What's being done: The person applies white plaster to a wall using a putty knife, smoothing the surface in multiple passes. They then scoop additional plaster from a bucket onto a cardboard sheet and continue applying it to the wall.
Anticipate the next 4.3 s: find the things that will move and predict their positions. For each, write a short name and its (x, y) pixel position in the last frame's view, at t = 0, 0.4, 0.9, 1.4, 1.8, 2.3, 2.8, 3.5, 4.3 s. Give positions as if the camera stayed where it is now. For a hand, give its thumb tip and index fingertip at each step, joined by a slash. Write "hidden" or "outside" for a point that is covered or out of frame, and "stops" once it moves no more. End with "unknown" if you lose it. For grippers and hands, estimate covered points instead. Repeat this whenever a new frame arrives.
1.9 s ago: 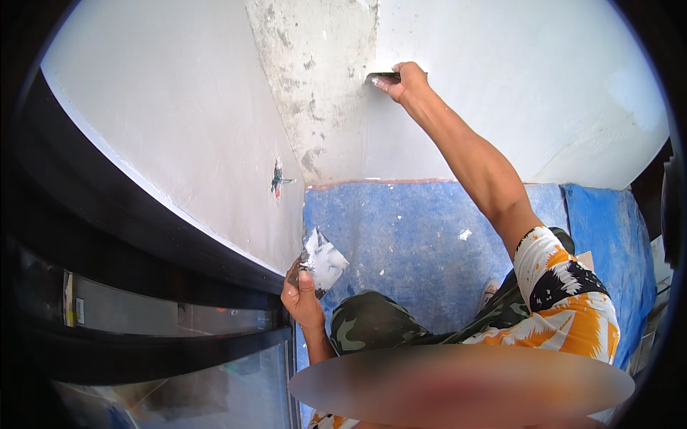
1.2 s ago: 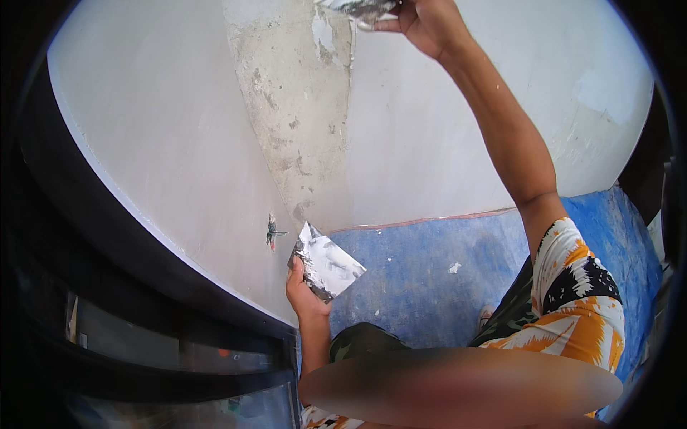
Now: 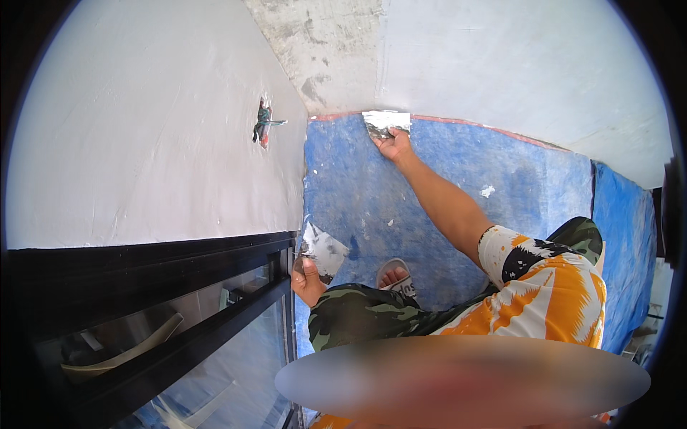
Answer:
metal plastering blade: (386, 123) (374, 91) hidden hidden (494, 138) (456, 98) (366, 123) (360, 106) hidden
metal plastering blade: (322, 252) (306, 247) (316, 265) (319, 219) (321, 196) (336, 231) (320, 262) (319, 267) (337, 256)
left hand: (303, 262)/(309, 256) (288, 257)/(295, 251) (294, 266)/(301, 259) (267, 207)/(288, 184) (246, 203)/(269, 139) (315, 231)/(322, 223) (296, 270)/(298, 262) (293, 274)/(299, 263) (309, 255)/(316, 244)
right hand: (389, 128)/(383, 122) (379, 88)/(377, 84) unknown

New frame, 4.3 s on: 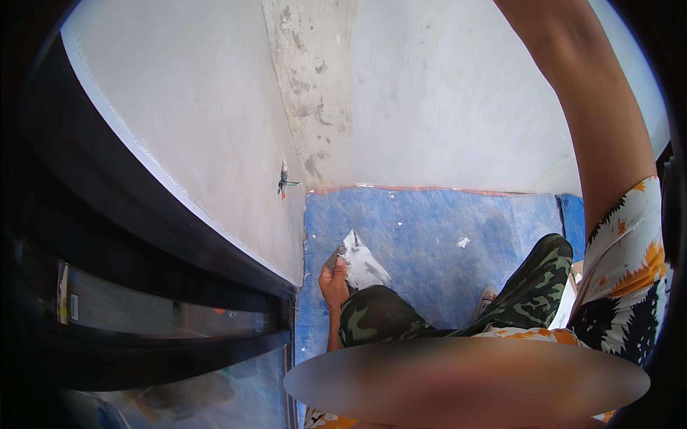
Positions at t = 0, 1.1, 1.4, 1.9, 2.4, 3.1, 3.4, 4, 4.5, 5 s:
metal plastering blade: hidden (391, 176) (360, 189) (344, 133) (369, 134) (441, 142) (436, 134) (425, 119) outside outside
metal plastering blade: (359, 262) (341, 233) (334, 270) (326, 272) (334, 268) (357, 199) (357, 221) (376, 151) (385, 177) (376, 207)
left hand: (338, 260)/(341, 255) (336, 248)/(333, 241) (321, 274)/(318, 270) (311, 278)/(313, 273) (315, 271)/(318, 269) (341, 187)/(355, 177) (331, 209)/(344, 197) (346, 143)/(357, 134) (357, 167)/(360, 157) (348, 197)/(350, 185)
right hand: outside (403, 178)/(389, 174) (362, 193)/(358, 189) (346, 125)/(345, 124) outside (465, 136)/(440, 122) outside (444, 128)/(420, 133) outside outside

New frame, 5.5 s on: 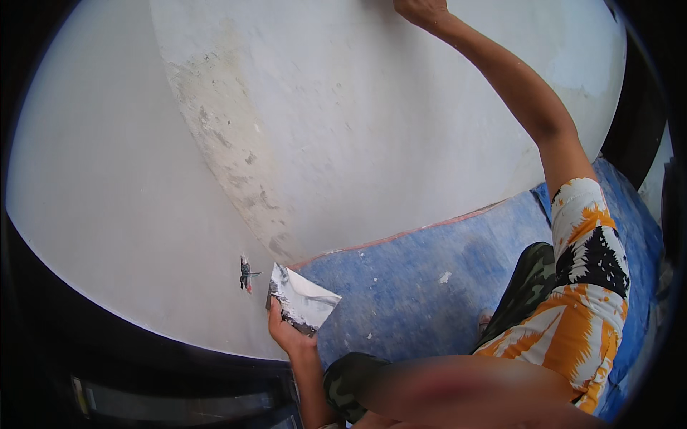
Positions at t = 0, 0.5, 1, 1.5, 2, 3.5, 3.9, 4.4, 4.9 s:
metal plastering blade: (353, 76) (319, 201) (369, 208) (357, 208) (475, 94) (441, 192) (485, 208) (467, 199) (464, 191)
metal plastering blade: (303, 299) (305, 228) (329, 259) (333, 219) (484, 117) (429, 223) (336, 264) (317, 252) (322, 248)
left hand: (272, 299)/(277, 284) (289, 223)/(299, 214) (317, 279)/(317, 266) (327, 216)/(333, 211) (474, 117)/(470, 114) (410, 225)/(408, 215) (323, 267)/(319, 266) (307, 253)/(303, 255) (310, 246)/(308, 248)
right hand: outside (339, 206)/(317, 205) (378, 205)/(364, 201) (364, 209)/(359, 204) (495, 109)/(484, 110) (455, 193)/(442, 192) (492, 185)/(479, 187) (475, 183)/(468, 181) (471, 174)/(465, 172)

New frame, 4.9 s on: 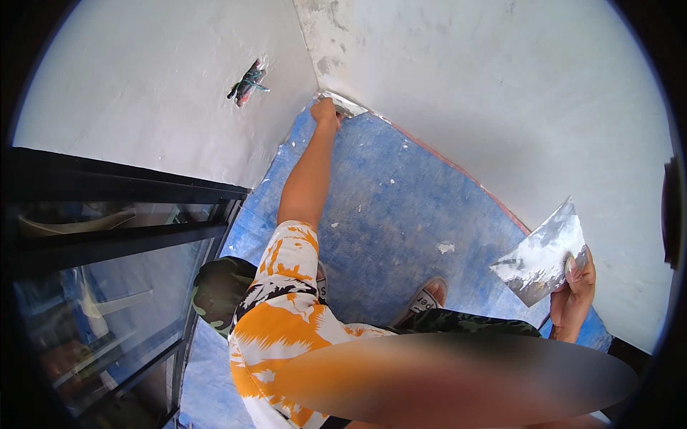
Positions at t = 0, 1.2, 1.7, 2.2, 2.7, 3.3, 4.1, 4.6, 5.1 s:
metal plastering blade: (544, 255) (574, 274) (559, 277) (557, 291) (548, 290) (535, 291) (540, 279) (539, 271) (542, 264)
metal plastering blade: (343, 106) (324, 87) (308, 61) (301, 45) (299, 34) (280, 44) (292, 69) (302, 81) (302, 79)
left hand: (330, 93)/(327, 93) (333, 90)/(325, 85) (322, 73)/(309, 64) (319, 63)/(304, 49) (309, 54)/(291, 39) (292, 61)/(274, 46) (303, 84)/(287, 70) (309, 89)/(295, 77) (312, 87)/(297, 76)
right hand: (574, 260)/(571, 238) (602, 284)/(603, 255) (588, 289)/(590, 260) (584, 300)/(586, 270) (574, 303)/(580, 268) (565, 303)/(569, 269) (565, 297)/(575, 267) (562, 280)/(570, 253) (563, 275)/(574, 248)

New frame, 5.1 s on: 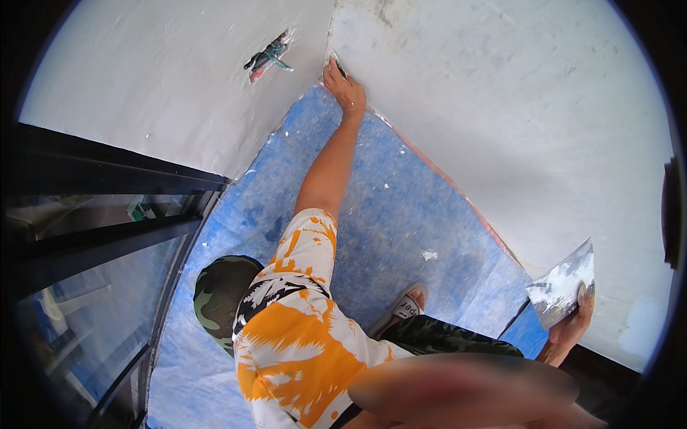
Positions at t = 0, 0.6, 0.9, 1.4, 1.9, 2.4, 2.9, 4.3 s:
metal plastering blade: (564, 285) (561, 290) (561, 292) (561, 298) (583, 295) (564, 278) (554, 337) (597, 322)
metal plastering blade: (338, 65) (327, 81) (350, 95) (395, 23) (575, 308) (535, 293) (363, 131) outside
left hand: (348, 77)/(334, 60) (336, 82)/(335, 79) (336, 87)/(335, 86) (379, 13)/(378, 18) (550, 315)/(578, 310) (544, 267)/(550, 255) (353, 123)/(353, 117) (462, 16)/outside
right hand: (582, 294)/(586, 274) (582, 298)/(584, 279) (582, 300)/(584, 281) (583, 304)/(581, 282) (604, 289)/(598, 271) (555, 296)/(561, 302) (549, 340)/(557, 342) (593, 329)/(603, 324)

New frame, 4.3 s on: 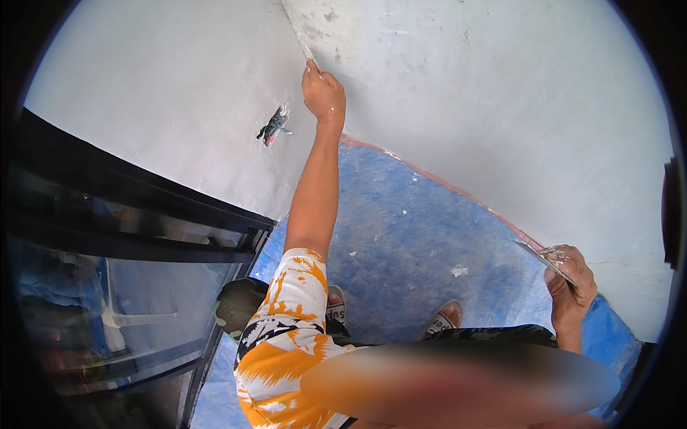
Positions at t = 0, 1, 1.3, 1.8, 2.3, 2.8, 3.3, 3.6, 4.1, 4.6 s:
metal plastering blade: (545, 261) (550, 253) (514, 168) (438, 240) (447, 246) (464, 244) (482, 236) (504, 234) (564, 286) (589, 324)
metal plastering blade: (311, 58) (325, 17) (410, 175) (278, 148) (316, 104) (327, 119) (281, 30) (386, 177) (563, 256) (603, 297)
left hand: (323, 71)/(311, 62) (323, 33)/(319, 31) (386, 127)/(399, 131) (305, 136)/(302, 130) (349, 101)/(334, 82) (348, 108)/(333, 91) (340, 33)/(327, 16) (342, 176)/(344, 167) (535, 218)/(536, 217) (596, 285)/(596, 282)
right hand: (546, 274)/(553, 261) (561, 278)/(574, 259) (532, 202)/(522, 189) (457, 251)/(439, 243) (454, 263)/(442, 257) (473, 264)/(465, 253) (497, 253)/(497, 235) (525, 236)/(518, 219) (556, 293)/(558, 290) (566, 322)/(564, 321)

